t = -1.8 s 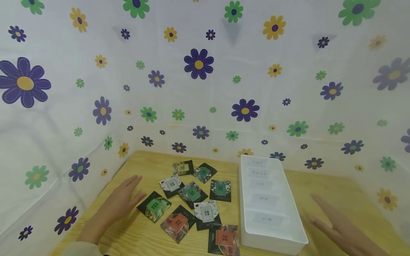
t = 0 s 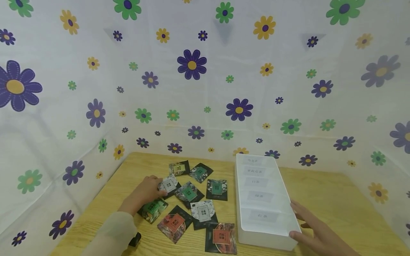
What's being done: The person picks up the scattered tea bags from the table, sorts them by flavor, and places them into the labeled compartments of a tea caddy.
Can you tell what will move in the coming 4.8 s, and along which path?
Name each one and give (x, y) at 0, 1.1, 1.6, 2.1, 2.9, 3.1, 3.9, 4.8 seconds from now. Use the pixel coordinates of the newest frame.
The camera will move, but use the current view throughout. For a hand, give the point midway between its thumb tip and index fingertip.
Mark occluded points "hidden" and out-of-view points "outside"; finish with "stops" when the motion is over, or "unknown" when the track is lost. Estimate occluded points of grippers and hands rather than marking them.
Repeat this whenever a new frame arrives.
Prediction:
white and black tea bag: (169, 186) (169, 182) (170, 175) (182, 167) (223, 169) (230, 169) (247, 171) (261, 185)
left hand: (168, 185) (166, 177) (166, 167) (178, 160) (217, 160) (224, 160) (242, 161) (258, 178)

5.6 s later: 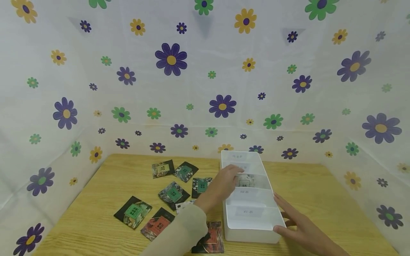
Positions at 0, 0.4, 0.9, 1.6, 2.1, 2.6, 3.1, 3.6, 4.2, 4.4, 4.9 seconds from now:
bright green and black tea bag: (133, 212) (133, 212) (133, 212) (133, 212) (133, 212) (133, 212) (133, 217) (130, 220) (125, 219) (124, 218) (129, 207)
left hand: (241, 172) (236, 171) (208, 168) (160, 176) (145, 188) (145, 200) (145, 206) (140, 206) (140, 201) (138, 199) (138, 187)

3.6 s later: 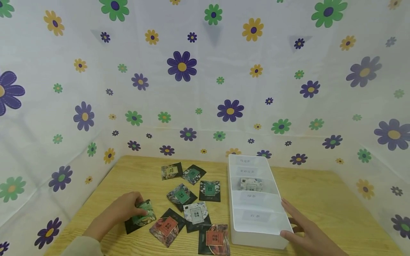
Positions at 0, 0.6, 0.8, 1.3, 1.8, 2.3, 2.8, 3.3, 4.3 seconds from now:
bright green and black tea bag: (141, 216) (137, 215) (136, 214) (141, 203) (151, 192) (175, 181) (201, 170) (221, 156) (236, 149)
left hand: (150, 206) (149, 201) (147, 199) (148, 187) (154, 174) (175, 166) (199, 156) (216, 145) (229, 142)

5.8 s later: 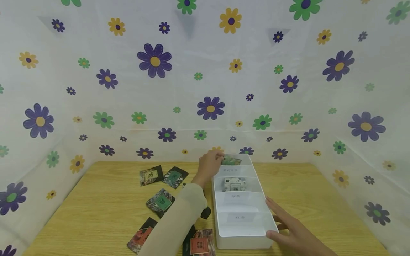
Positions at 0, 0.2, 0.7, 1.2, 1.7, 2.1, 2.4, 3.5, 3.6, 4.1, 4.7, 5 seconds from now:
left hand: (224, 155) (224, 155) (224, 154) (216, 155) (194, 152) (165, 156) (150, 159) (147, 172) (147, 173) (150, 175) (143, 176) (146, 176)

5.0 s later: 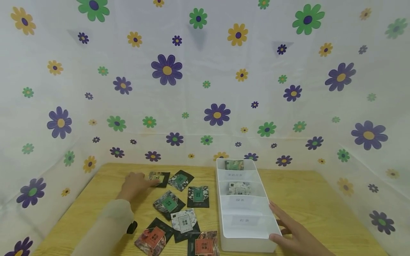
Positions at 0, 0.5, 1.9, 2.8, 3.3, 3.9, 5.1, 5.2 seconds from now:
yellow and black tea bag: (159, 179) (159, 179) (161, 167) (207, 156) (220, 152) (229, 156) (236, 164) (235, 165)
left hand: (154, 178) (155, 179) (156, 159) (200, 149) (212, 147) (221, 151) (229, 160) (229, 160)

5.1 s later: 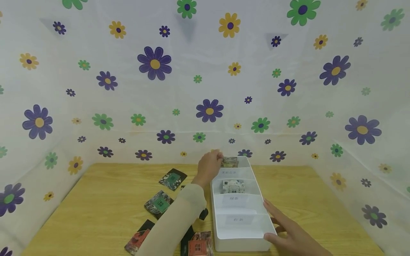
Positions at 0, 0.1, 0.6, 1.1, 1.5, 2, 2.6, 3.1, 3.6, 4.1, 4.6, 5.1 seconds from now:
dark green and black tea bag: (159, 204) (159, 204) (159, 204) (159, 204) (159, 204) (159, 204) (159, 204) (156, 214) (156, 209) (154, 206) (147, 197) (151, 192)
left hand: (223, 157) (222, 157) (210, 156) (183, 160) (169, 169) (155, 187) (154, 198) (158, 200) (155, 198) (154, 193) (149, 182) (153, 174)

